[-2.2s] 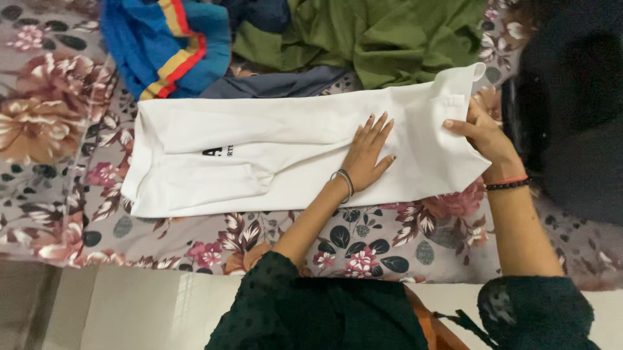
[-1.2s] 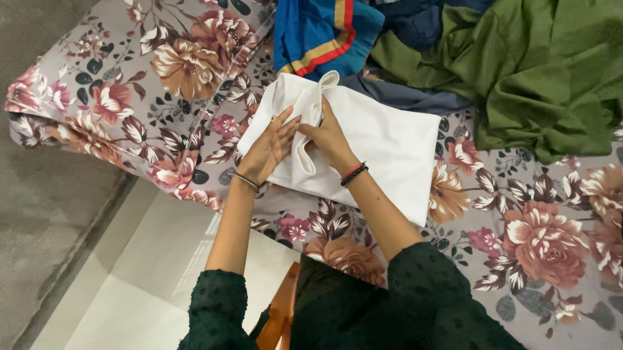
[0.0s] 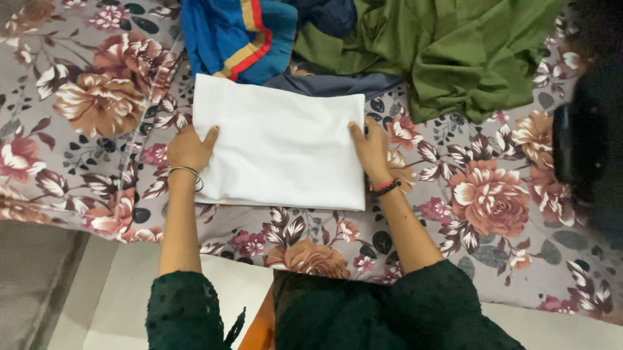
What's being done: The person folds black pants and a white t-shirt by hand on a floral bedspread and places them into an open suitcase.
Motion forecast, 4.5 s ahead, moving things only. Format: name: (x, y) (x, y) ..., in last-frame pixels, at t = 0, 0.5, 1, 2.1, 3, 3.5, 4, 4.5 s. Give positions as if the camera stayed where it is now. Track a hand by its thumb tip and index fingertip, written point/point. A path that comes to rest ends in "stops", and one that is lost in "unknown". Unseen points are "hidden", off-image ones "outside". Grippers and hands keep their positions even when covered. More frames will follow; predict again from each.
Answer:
white collared t-shirt: (279, 146) (385, 138) (432, 152) (453, 139) (465, 140) (441, 146) (447, 144) (427, 134)
left hand: (217, 130)/(190, 134) (309, 120)/(297, 117) (366, 105)/(350, 105) (357, 155)/(345, 127) (378, 151)/(373, 148) (433, 143)/(424, 107) (455, 139)/(450, 110) (414, 114)/(427, 107)
right hand: (352, 125)/(357, 126) (470, 111)/(466, 110) (527, 133)/(519, 146) (435, 158)/(446, 137) (386, 181)/(382, 173) (486, 152)/(510, 132) (518, 170)/(524, 158) (474, 131)/(485, 99)

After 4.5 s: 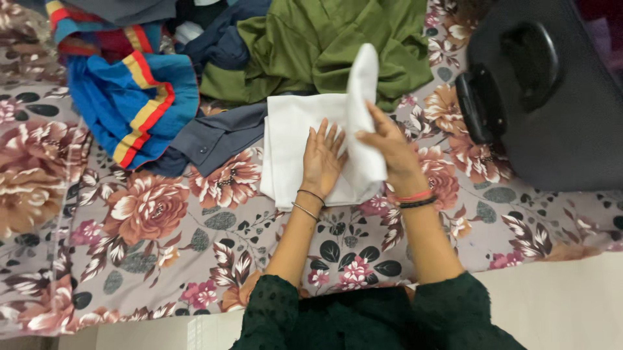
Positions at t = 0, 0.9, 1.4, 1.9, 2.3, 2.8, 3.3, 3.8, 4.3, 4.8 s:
white collared t-shirt: (326, 146) (300, 149) (302, 155) (304, 151) (304, 148) (301, 149) (302, 148) (304, 142) (338, 61) (340, 129)
left hand: (309, 131)/(325, 118) (259, 150)/(254, 137) (310, 181)/(297, 145) (312, 176)/(294, 143) (319, 173)/(308, 139) (319, 174)/(307, 140) (325, 209)/(305, 145) (315, 194)/(293, 147) (265, 126)/(294, 115) (299, 160)/(282, 154)
right hand: (357, 135)/(361, 101) (292, 154)/(281, 138) (313, 131)/(314, 108) (344, 96)/(331, 87) (339, 99)/(327, 91) (346, 97)/(349, 88) (339, 138)/(338, 145) (329, 133)/(326, 129) (359, 98)/(341, 75) (349, 166)/(353, 139)

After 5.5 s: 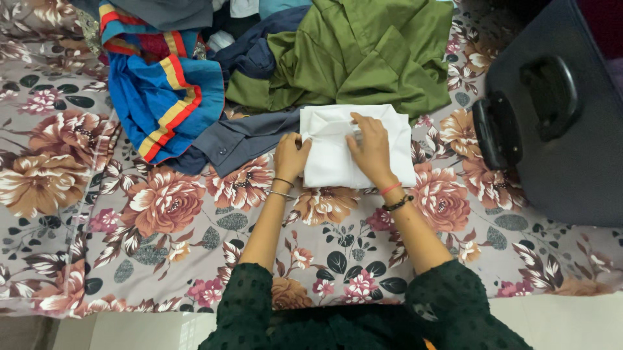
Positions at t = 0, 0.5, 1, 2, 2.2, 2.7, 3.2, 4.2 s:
white collared t-shirt: (355, 146) (356, 143) (356, 143) (350, 147) (350, 146) (417, 122) outside outside
left hand: (310, 140)/(301, 143) (315, 124)/(309, 123) (319, 119)/(310, 118) (314, 146)/(296, 147) (314, 141)/(306, 150) (374, 101)/(378, 94) outside outside
right hand: (349, 136)/(352, 118) (354, 144)/(351, 139) (365, 143)/(362, 135) (384, 142)/(400, 154) (391, 141)/(390, 143) (475, 118)/(472, 109) outside outside

